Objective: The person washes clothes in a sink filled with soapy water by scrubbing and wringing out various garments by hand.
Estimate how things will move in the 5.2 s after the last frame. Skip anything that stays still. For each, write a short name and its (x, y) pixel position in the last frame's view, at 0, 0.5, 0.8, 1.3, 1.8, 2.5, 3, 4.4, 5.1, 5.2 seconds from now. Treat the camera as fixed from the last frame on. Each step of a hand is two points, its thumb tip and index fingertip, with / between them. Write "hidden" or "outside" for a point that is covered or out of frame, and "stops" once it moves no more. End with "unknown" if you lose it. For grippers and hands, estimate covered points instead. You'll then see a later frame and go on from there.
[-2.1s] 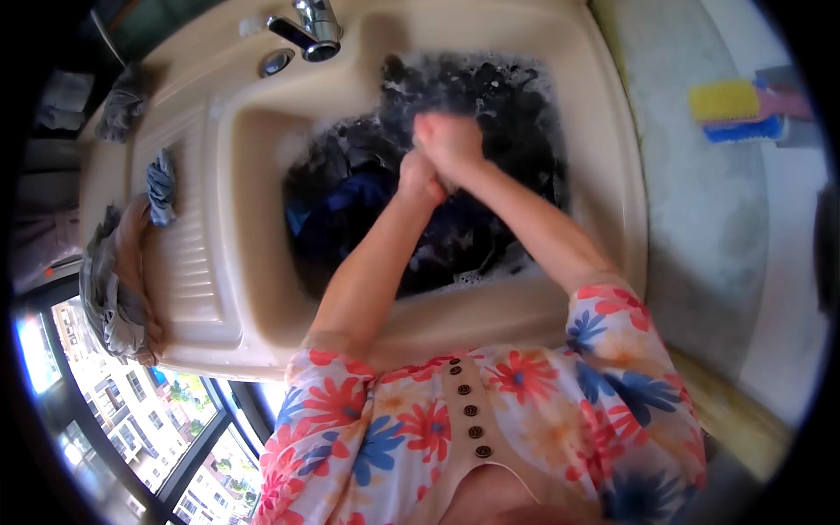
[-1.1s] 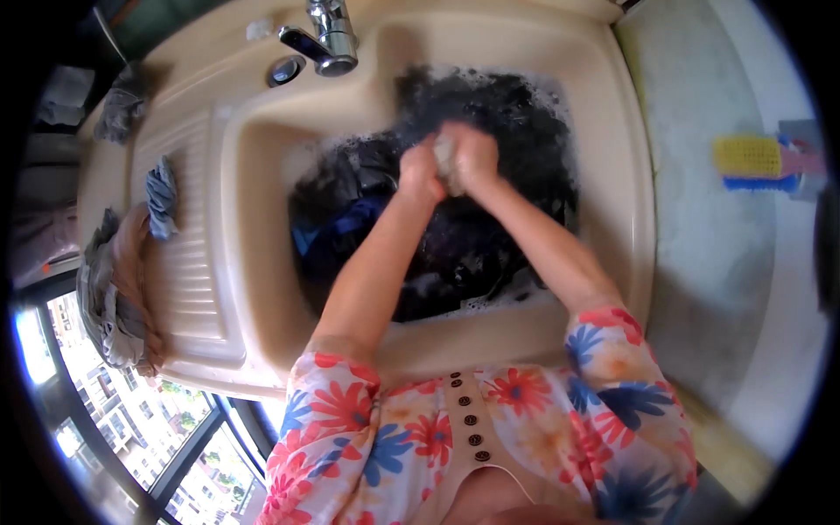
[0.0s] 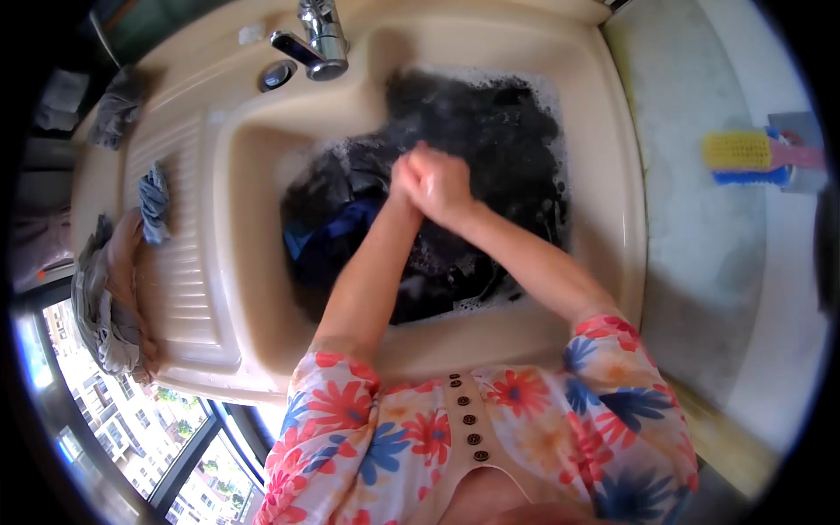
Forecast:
small beige cloth: (453, 133) (452, 135) (450, 134) (447, 133) (448, 126) (445, 217) (480, 250) (483, 260) (181, 250) (160, 249)
navy blue garment: (341, 230) (341, 230) (341, 230) (341, 230) (341, 230) (341, 230) (341, 230) (341, 230) (404, 213) (407, 214)
left hand: (414, 144)/(426, 149) (421, 126)/(432, 135) (429, 143)/(445, 148) (430, 132)/(434, 139) (407, 136)/(416, 140) (449, 178)/(467, 183) (490, 223)/(505, 229) (468, 265)/(458, 249) (196, 228)/(177, 213) (300, 225)/(294, 211)
right hand: (409, 150)/(425, 163) (472, 144)/(477, 144) (418, 160)/(422, 160) (462, 143)/(467, 146) (478, 138)/(488, 145) (457, 251)/(475, 247) (464, 161)/(464, 169) (480, 272)/(472, 258) (478, 186)/(477, 181) (472, 184)/(473, 183)

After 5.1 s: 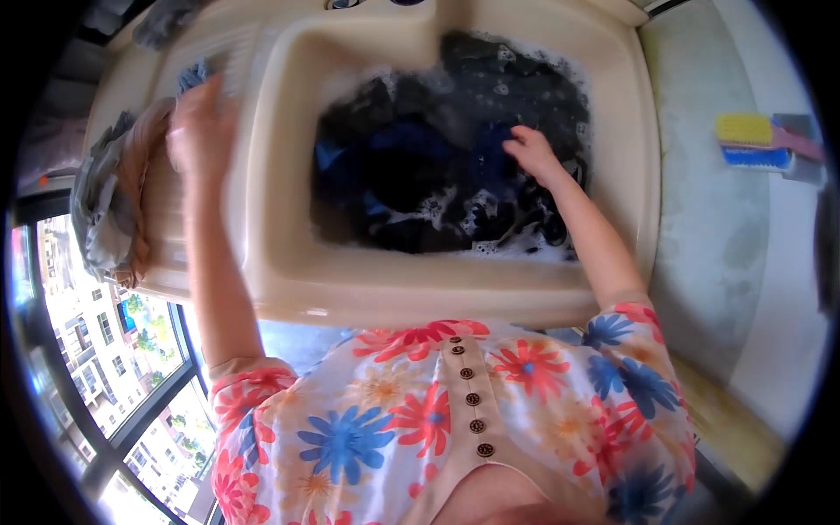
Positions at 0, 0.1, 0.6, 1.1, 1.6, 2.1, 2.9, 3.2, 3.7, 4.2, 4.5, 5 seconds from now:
small beige cloth: (211, 134) (187, 135) stops
navy blue garment: (440, 147) (445, 144) (494, 119) (530, 82) (481, 122) (470, 85) (452, 134) (453, 132) (456, 140) (509, 101) (503, 57) (498, 71)
dark gray drawstring shorts: (512, 98) (512, 98) (512, 98) (512, 98) (512, 98) (512, 98) (486, 182) (507, 158) (490, 180) (500, 153) stops
left hand: (241, 104)/(224, 89) (348, 119)/(345, 108) (455, 106)/(454, 104) (550, 12)/(554, 16) (465, 108)/(470, 106) (463, 67)/(456, 64) (437, 155)/(435, 151) (442, 153)/(440, 152) (443, 152)/(439, 149) (490, 98)/(485, 92) (496, 45)/(495, 38) (483, 64)/(492, 50)
right hand: (512, 137)/(510, 134) (509, 129)/(508, 132) (544, 114)/(530, 102) (586, 40)/(570, 25) (500, 128)/(500, 118) (485, 66)/(495, 62) (503, 189)/(508, 197) (515, 139)/(517, 144) (517, 154)/(517, 151) (516, 130)/(515, 85) (537, 74)/(531, 69) (527, 81)/(520, 74)

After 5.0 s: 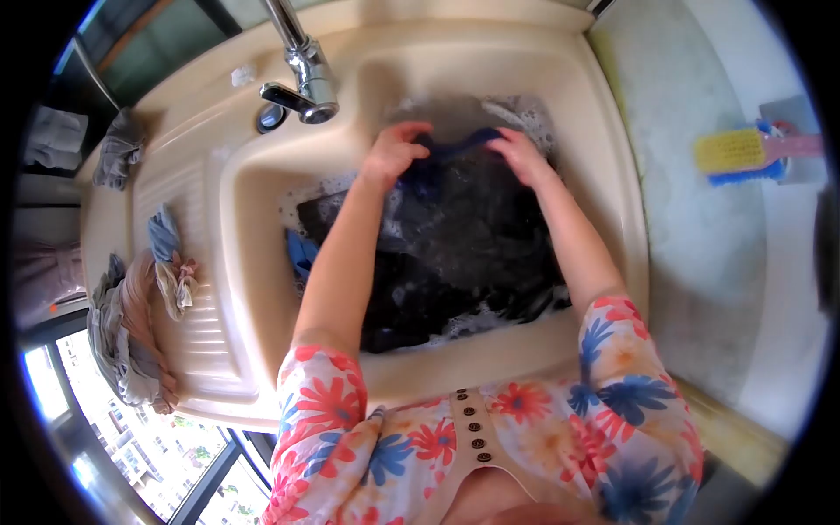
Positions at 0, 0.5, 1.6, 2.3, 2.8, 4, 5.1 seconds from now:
navy blue garment: (444, 152) (446, 150) (452, 139) (430, 153) (460, 132) (488, 122) (454, 160)
left hand: (427, 146)/(434, 124) (424, 172)/(419, 151) (425, 146)/(428, 138) (407, 148)/(429, 143) (404, 180)/(411, 182) (526, 75)/(526, 48) (414, 134)/(418, 133)
right hand: (479, 146)/(471, 137) (478, 148)/(472, 142) (480, 124)/(478, 119) (450, 159)/(450, 132) (527, 147)/(521, 146) (532, 55)/(519, 51) (487, 152)/(482, 137)

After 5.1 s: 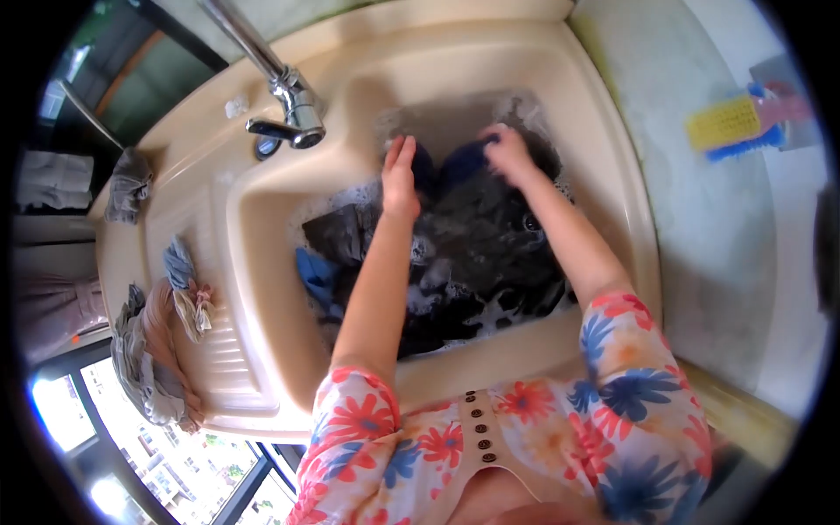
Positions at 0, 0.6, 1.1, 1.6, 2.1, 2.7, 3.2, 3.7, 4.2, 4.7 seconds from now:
navy blue garment: (450, 165) (432, 148) (429, 154) (453, 149) (462, 142) (460, 240) (445, 229) (439, 219) (481, 247) (244, 253)
left hand: (406, 144)/(411, 142) (396, 152)/(414, 147) (395, 154)/(405, 151) (418, 160)/(435, 158) (410, 161)/(424, 164) (448, 187)/(465, 196) (447, 215)/(467, 216) (458, 231)/(439, 228) (498, 264)/(480, 263) (256, 282)/(239, 274)
right hand: (482, 153)/(476, 138) (468, 133)/(472, 133) (470, 149)/(464, 117) (433, 200)/(430, 195) (482, 162)/(489, 157) (483, 273)/(467, 263) (471, 211)/(417, 190) (410, 187)/(412, 192) (436, 197)/(427, 197) (457, 196)/(461, 169)

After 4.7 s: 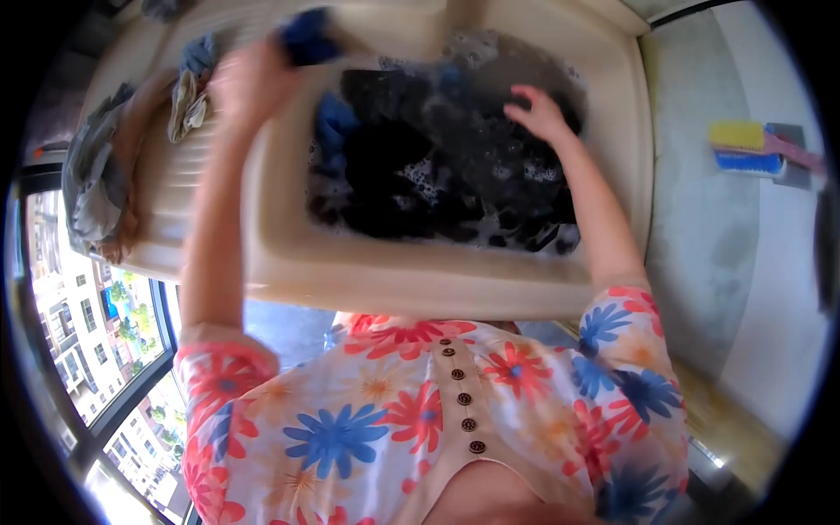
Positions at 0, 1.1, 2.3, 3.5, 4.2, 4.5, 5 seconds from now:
navy blue garment: (306, 39) (180, 114) stops
dark gray drawstring shorts: (479, 147) (479, 147) (501, 118) (509, 122) (480, 126) (468, 133) (491, 124)
left hand: (295, 75)/(278, 65) (457, 121)/(458, 82) (447, 133)/(438, 78) (434, 101)/(450, 103) (455, 74)/(460, 85) (435, 99)/(446, 104) (434, 82)/(442, 89)
right hand: (503, 108)/(511, 92) (529, 88)/(535, 80) (490, 173)/(488, 155) (436, 87)/(443, 95) (482, 115)/(489, 108) (449, 95)/(455, 83) (548, 147)/(554, 135)

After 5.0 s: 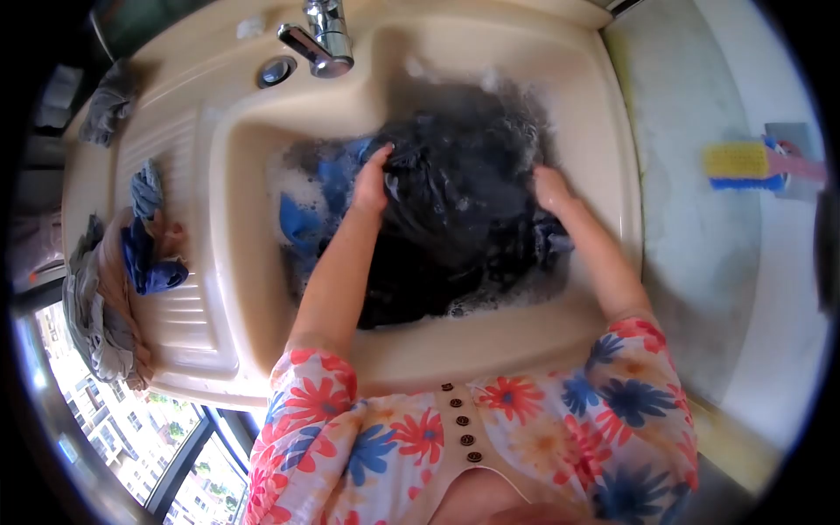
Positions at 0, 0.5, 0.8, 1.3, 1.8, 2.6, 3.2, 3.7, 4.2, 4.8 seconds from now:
dark gray drawstring shorts: (457, 177) (441, 183) (435, 173) (468, 176) (452, 181) (468, 191) (452, 204) (461, 208) (541, 333) (310, 244)
left hand: (387, 147)/(398, 149) (391, 138)/(402, 142) (372, 132)/(393, 130) (453, 150)/(443, 139) (406, 154)/(403, 142) (375, 182)/(377, 163) (387, 177)/(384, 172) (381, 159)/(382, 144) unknown
right hand: (523, 183)/(527, 165) (462, 155)/(464, 132) (439, 142)/(448, 122) (486, 132)/(491, 126) (485, 136)/(488, 130) (537, 185)/(544, 185) (472, 144)/(481, 145) (534, 182)/(536, 163) (646, 304)/(645, 258) (375, 245)/(386, 203)

